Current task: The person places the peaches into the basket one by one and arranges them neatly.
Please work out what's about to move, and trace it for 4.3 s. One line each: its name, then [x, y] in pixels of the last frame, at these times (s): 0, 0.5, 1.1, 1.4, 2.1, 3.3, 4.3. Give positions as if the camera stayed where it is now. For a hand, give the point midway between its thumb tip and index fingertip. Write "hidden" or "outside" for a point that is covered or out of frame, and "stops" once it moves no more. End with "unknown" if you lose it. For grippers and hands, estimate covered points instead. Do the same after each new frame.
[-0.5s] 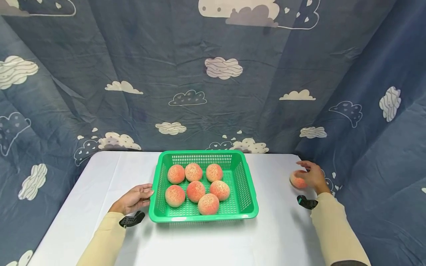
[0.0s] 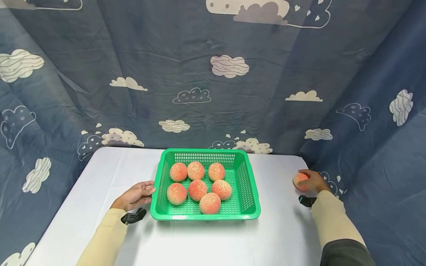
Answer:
pink-orange peach: [303, 181] [300, 183] [294, 182] [293, 181] [283, 178] [240, 191] [234, 203]
right hand: [305, 178] [302, 181] [297, 179] [295, 177] [285, 173] [242, 190] [240, 204]

